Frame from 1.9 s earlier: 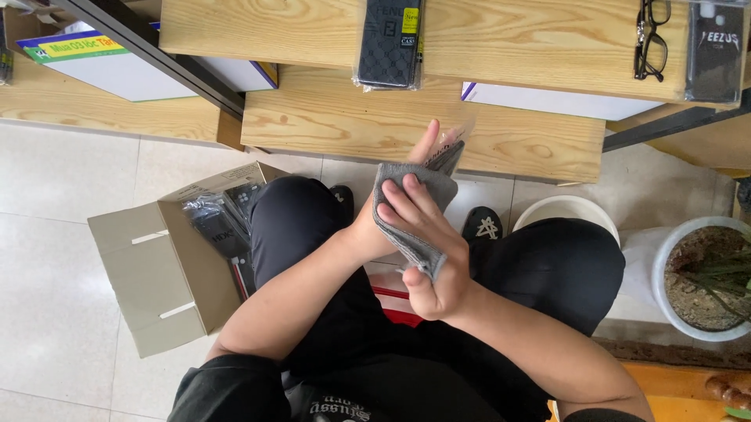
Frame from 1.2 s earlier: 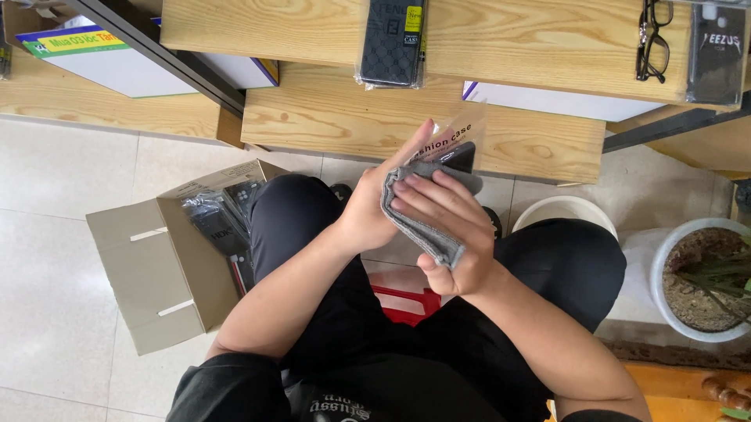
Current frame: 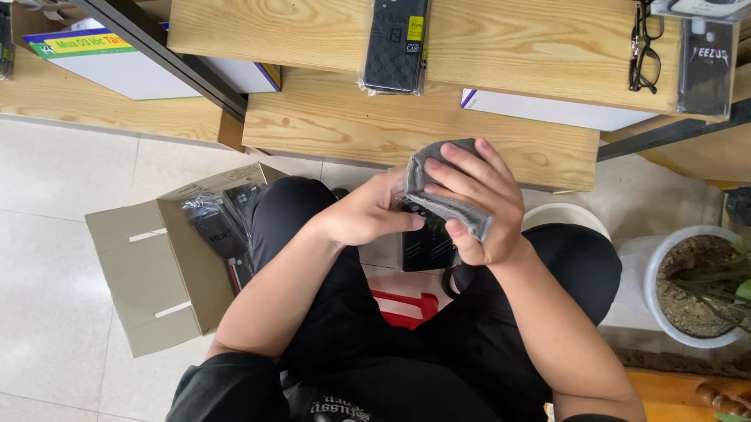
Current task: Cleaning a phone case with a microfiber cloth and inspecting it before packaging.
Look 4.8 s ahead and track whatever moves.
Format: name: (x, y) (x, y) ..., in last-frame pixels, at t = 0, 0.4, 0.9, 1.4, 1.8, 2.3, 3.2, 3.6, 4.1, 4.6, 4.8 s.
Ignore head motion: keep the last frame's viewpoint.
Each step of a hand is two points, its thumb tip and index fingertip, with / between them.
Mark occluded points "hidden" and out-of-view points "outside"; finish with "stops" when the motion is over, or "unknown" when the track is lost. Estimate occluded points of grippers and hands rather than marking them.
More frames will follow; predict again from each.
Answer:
black phone case in clear plastic sleeve: (427, 232) (426, 242) (430, 214) (423, 222) (435, 217) (417, 215) (430, 115) (370, 106) (377, 110) (387, 117) (411, 124)
gray microfiber cloth: (446, 188) (451, 187) (509, 171) (455, 173) (480, 166) (446, 176) (425, 166) (405, 198) (447, 197) (410, 193) (416, 194)
left hand: (426, 222)/(450, 179) (425, 220)/(453, 184) (418, 203)/(442, 135) (429, 210)/(455, 146) (428, 210)/(457, 140) (405, 140)/(425, 137) (385, 144)/(423, 123) (337, 111)/(348, 77) (376, 138)/(345, 80) (351, 129)/(392, 102) (364, 130)/(431, 117)
right hand: (450, 225)/(424, 187) (456, 225)/(430, 200) (548, 162)/(537, 153) (453, 172)/(468, 117) (487, 136)/(468, 139) (428, 244)/(416, 175) (388, 214)/(376, 164) (398, 259)/(364, 217) (471, 151)/(440, 138) (378, 226)/(370, 193) (366, 254)/(362, 192)

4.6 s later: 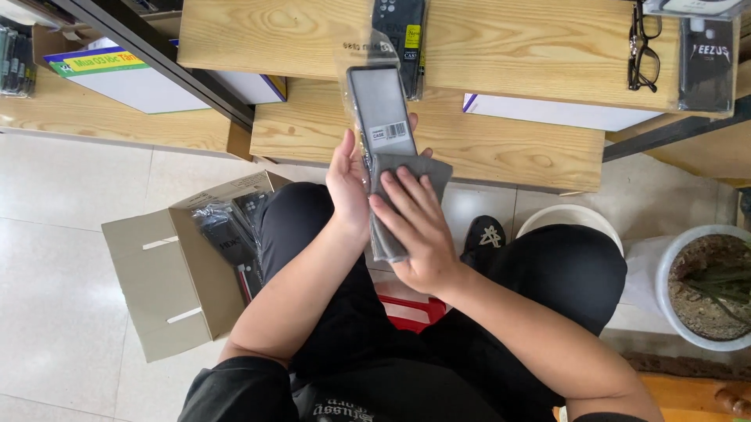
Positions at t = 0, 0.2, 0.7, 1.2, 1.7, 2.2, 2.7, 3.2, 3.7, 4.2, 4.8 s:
black phone case in clear plastic sleeve: (385, 127) (407, 132) (437, 237) (429, 164) (409, 146) (449, 181) (414, 137) (450, 218) (442, 118) (442, 26) (445, 69)
gray microfiber cloth: (407, 199) (413, 200) (465, 157) (534, 139) (437, 180) (506, 140) (411, 201) (475, 151) (532, 101) (431, 108) (491, 85)
left hand: (350, 138)/(389, 111) (362, 140)/(426, 126) (450, 199)/(466, 163) (412, 191)/(425, 139) (390, 152)/(394, 107) (428, 190)/(431, 141) (368, 142)/(390, 104) (466, 231)/(463, 165) (437, 141)/(424, 59) (395, 17)/(444, 7) (453, 81)/(440, 29)
right hand: (377, 232)/(368, 200) (366, 259)/(361, 199) (450, 179)/(462, 119) (579, 126)/(556, 126) (422, 209)/(428, 153) (523, 145)/(521, 100) (371, 244)/(370, 190) (465, 161)/(480, 106) (592, 89)/(559, 73) (410, 149)/(424, 88) (542, 69)/(506, 28)

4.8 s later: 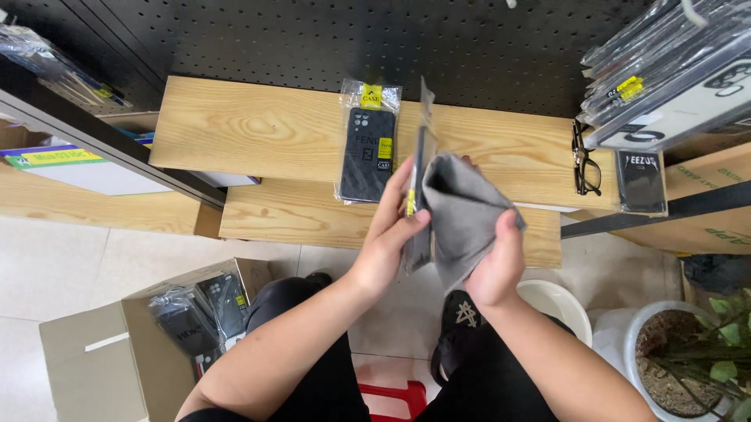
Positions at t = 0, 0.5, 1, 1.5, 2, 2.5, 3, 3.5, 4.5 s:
black phone case in clear plastic sleeve: (419, 197) (387, 184) (429, 220) (450, 234) (368, 178) (442, 183) (442, 246) (403, 182) (402, 219)
gray microfiber cloth: (464, 215) (396, 287) (448, 234) (492, 216) (387, 289) (440, 251) (480, 217) (404, 244) (496, 197)
left hand: (427, 213)/(412, 156) (368, 188)/(375, 146) (431, 230)/(427, 175) (461, 259)/(436, 185) (358, 176)/(346, 135) (423, 241)/(432, 180) (450, 262)/(457, 210) (380, 181)/(408, 174) (404, 211)/(402, 164)
right hand: (510, 209)/(474, 163) (408, 325)/(395, 258) (455, 257)/(447, 196) (516, 225)/(464, 179) (405, 317)/(381, 259) (448, 277)/(442, 207) (519, 178)/(486, 161) (368, 300)/(365, 247) (562, 170)/(514, 151)

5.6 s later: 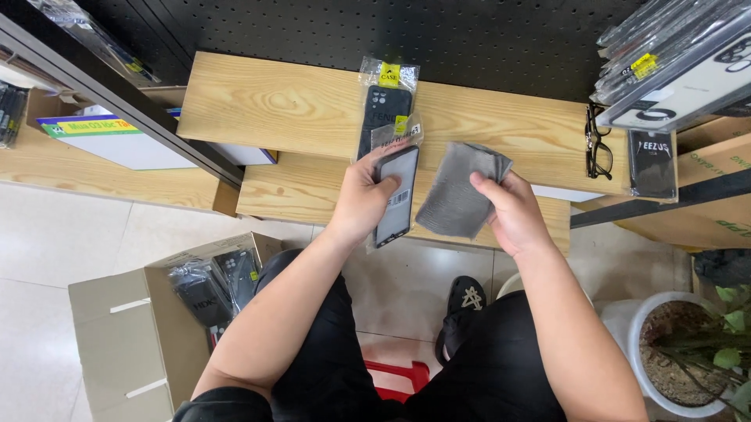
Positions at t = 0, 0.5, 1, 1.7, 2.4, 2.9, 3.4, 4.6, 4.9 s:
black phone case in clear plastic sleeve: (395, 195) (406, 222) (402, 192) (389, 182) (409, 221) (402, 237) (401, 244) (405, 255) (423, 230)
gray microfiber cloth: (462, 191) (465, 186) (436, 180) (455, 184) (453, 219) (448, 245) (428, 189) (425, 210) (452, 185)
left hand: (397, 181)/(409, 144) (411, 205)/(427, 193) (411, 191)/(419, 177) (392, 172)/(402, 159) (412, 229)/(438, 234) (416, 219)/(439, 212) (416, 183)/(430, 169) (425, 220)/(447, 198) (423, 221)/(449, 188)
right hand: (471, 174)/(470, 162) (475, 198)/(465, 175) (474, 192)/(478, 169) (487, 182)/(487, 175) (477, 206)/(476, 170) (448, 236)/(447, 231) (429, 211)/(429, 213) (417, 267)/(397, 207) (454, 222)/(437, 175)

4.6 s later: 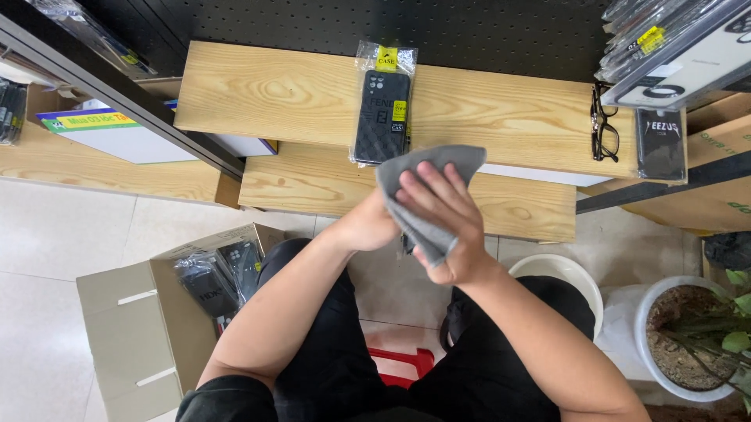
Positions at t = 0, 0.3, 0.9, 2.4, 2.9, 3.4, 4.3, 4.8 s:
black phone case in clear plastic sleeve: (406, 243) (424, 217) (432, 163) (419, 221) (422, 243) (424, 225) (417, 244) (410, 214)
gray microfiber cloth: (425, 196) (453, 170) (404, 213) (441, 180) (445, 182) (492, 166) (446, 182) (474, 180)
left hand: (426, 207)/(449, 184) (424, 208)/(450, 174) (420, 212)/(447, 175) (425, 218)/(459, 151) (428, 223)/(459, 176) (418, 210)/(434, 140) (430, 213)/(452, 165) (415, 192)/(419, 131)
right hand: (417, 254)/(396, 193) (455, 208)/(438, 160) (404, 266)/(387, 209) (427, 218)/(435, 156) (436, 204)/(435, 160) (497, 154)/(491, 131) (450, 216)/(429, 178) (487, 163)/(475, 149)

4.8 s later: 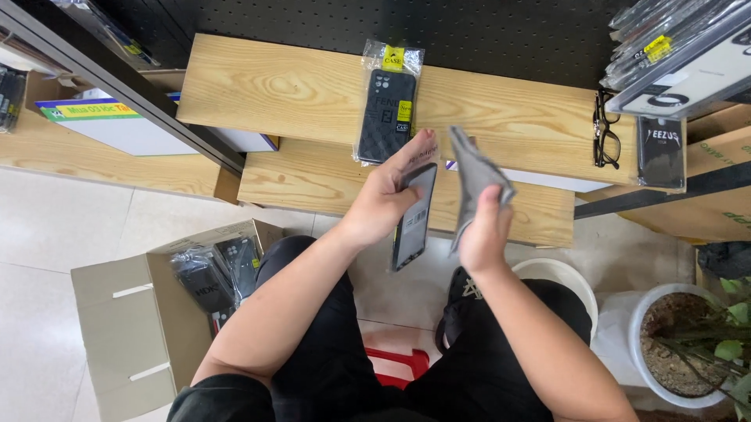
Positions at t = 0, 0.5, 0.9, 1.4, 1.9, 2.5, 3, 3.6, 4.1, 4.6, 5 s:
black phone case in clear plastic sleeve: (413, 216) (432, 229) (412, 253) (422, 252) (424, 249) (414, 249) (414, 249) (414, 239) (430, 235) (445, 170) (435, 240)
gray microfiber cloth: (478, 183) (467, 183) (424, 215) (454, 193) (454, 192) (451, 202) (466, 200) (432, 193) (461, 176) (413, 214) (470, 182)
left hand: (418, 193)/(424, 133) (434, 221)/(460, 159) (432, 221)/(430, 135) (435, 220)/(463, 155) (430, 222)/(462, 185) (428, 226)/(462, 199) (417, 221)/(448, 172) (436, 213)/(452, 147) (432, 224)/(465, 155) (436, 216)/(458, 159) (434, 237)/(465, 166)
right hand: (491, 167)/(478, 153) (478, 180)/(471, 141) (427, 256)/(407, 198) (445, 209)/(452, 159) (451, 222)/(430, 177) (459, 228)/(433, 196) (473, 214)/(449, 178) (428, 225)/(420, 167) (454, 181)/(460, 142) (401, 242)/(391, 203) (482, 166)/(475, 136)

